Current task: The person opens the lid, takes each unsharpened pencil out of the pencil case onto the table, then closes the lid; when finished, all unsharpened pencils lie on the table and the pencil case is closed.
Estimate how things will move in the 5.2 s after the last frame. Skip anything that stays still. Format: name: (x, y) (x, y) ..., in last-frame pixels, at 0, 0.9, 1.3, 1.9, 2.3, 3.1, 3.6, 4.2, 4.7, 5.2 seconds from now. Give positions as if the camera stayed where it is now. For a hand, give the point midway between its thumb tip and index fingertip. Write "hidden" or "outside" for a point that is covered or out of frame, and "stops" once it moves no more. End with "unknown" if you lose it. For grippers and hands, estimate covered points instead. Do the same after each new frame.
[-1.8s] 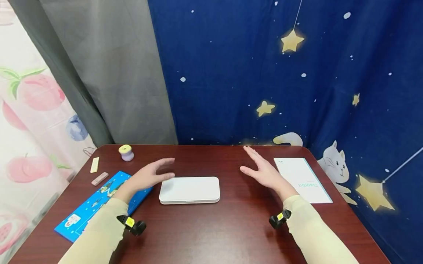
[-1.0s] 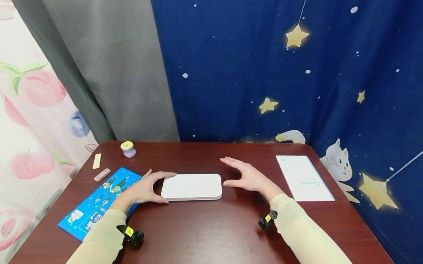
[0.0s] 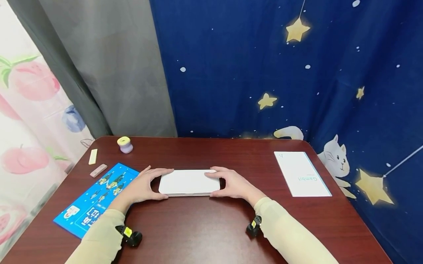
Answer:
white pencil case with hinged lid: (190, 183) (190, 182) (190, 182) (190, 182) (190, 182) (190, 179) (190, 172) stops
left hand: (167, 184) (167, 183) (167, 184) (167, 184) (167, 183) (164, 176) stops
right hand: (204, 186) (204, 185) (204, 185) (204, 185) (204, 183) (205, 168) (212, 156) (213, 160) (207, 173) (203, 178)

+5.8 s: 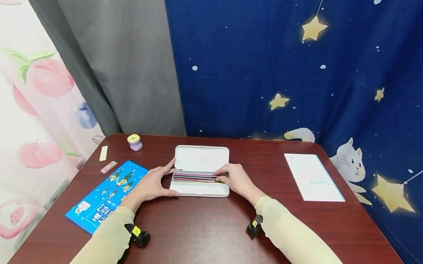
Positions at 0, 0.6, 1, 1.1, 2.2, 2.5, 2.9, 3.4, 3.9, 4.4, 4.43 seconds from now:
red unsharpened pencil: (198, 177) (222, 159) (253, 151) (257, 152) (252, 160) stops
right hand: (211, 177) (235, 159) (262, 154) (266, 155) (262, 161) (262, 161) (263, 161) (256, 150) (222, 165) (213, 177) (213, 177)

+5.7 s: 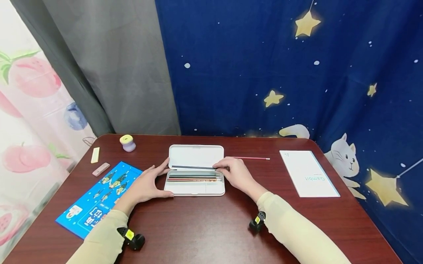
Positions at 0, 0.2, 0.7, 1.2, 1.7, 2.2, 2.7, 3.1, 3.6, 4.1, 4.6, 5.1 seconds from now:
dark blue unsharpened pencil: (197, 167) (206, 162) (238, 152) (248, 158) (247, 163) stops
right hand: (212, 168) (221, 162) (249, 154) (261, 160) (258, 163) (259, 164) (258, 164) (258, 162) (246, 154) (216, 170) (207, 177) (204, 178)

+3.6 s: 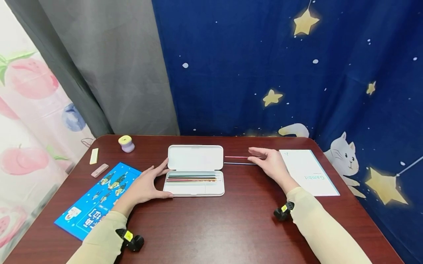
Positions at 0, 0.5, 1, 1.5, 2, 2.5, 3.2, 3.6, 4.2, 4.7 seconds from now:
red unsharpened pencil: (192, 179) (192, 179) (192, 179) (193, 178) (194, 178) (221, 165) (247, 168) stops
right hand: (245, 154) (216, 170) (206, 177) (204, 178) (206, 176) (233, 167) (259, 169) (259, 170) (259, 170) (254, 163)

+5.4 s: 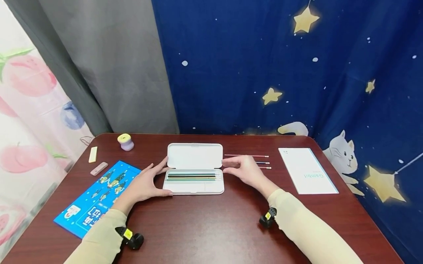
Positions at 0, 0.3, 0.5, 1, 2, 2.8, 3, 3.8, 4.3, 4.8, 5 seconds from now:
black unsharpened pencil: (192, 175) (192, 175) (192, 175) (192, 177) (220, 162) (248, 170) stops
right hand: (219, 166) (210, 173) (206, 175) (204, 176) (233, 163) (260, 170) (259, 172) (259, 173) (253, 165) (225, 169) (214, 173)

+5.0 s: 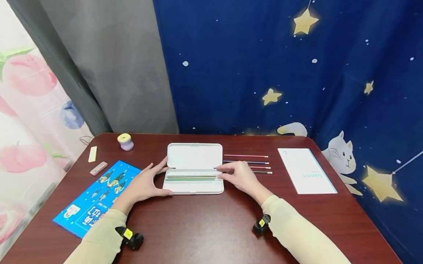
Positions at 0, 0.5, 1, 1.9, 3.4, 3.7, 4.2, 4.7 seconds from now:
green unsharpened pencil: (192, 176) (191, 176) (193, 174) (207, 164) (248, 176) stops
right hand: (213, 173) (204, 175) (205, 177) (221, 166) (259, 177) (259, 177) (256, 165) (232, 165)

